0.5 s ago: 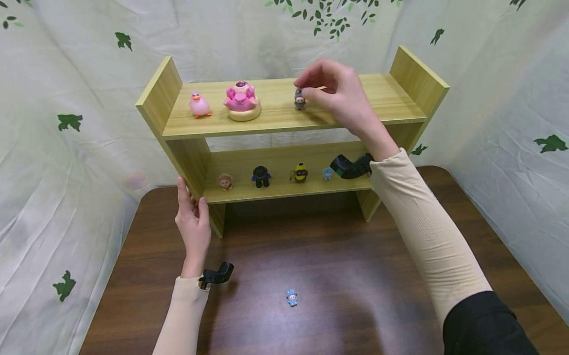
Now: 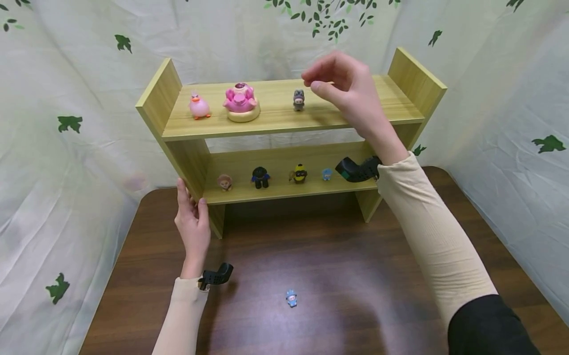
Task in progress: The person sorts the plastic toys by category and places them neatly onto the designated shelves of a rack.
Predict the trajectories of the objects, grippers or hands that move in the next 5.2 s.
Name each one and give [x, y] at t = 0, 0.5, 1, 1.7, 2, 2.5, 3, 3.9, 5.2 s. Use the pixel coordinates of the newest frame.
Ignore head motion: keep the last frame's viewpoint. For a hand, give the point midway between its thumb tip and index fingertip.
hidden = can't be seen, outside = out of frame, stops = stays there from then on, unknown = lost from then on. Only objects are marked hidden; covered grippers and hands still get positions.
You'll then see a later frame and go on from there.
right hand: [301, 81] [309, 99] [314, 123] [313, 164] [308, 184] [301, 210] [296, 232] [287, 278] [283, 293]

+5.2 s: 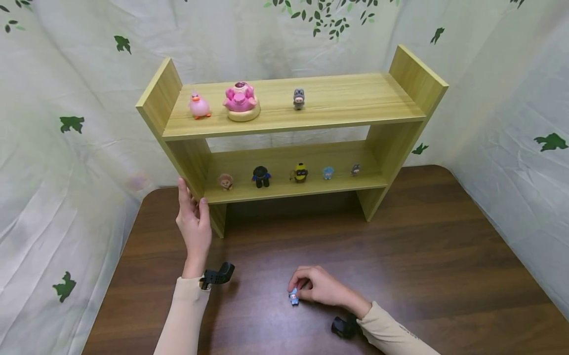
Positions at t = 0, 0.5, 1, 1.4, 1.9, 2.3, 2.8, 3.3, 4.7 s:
small light blue figurine: [293, 297] [298, 281] [308, 248] [322, 208] [333, 170] [343, 143] [355, 108] [358, 94] [344, 92]
right hand: [284, 293] [287, 277] [298, 245] [314, 204] [325, 166] [336, 138] [349, 100] [350, 85] [334, 89]

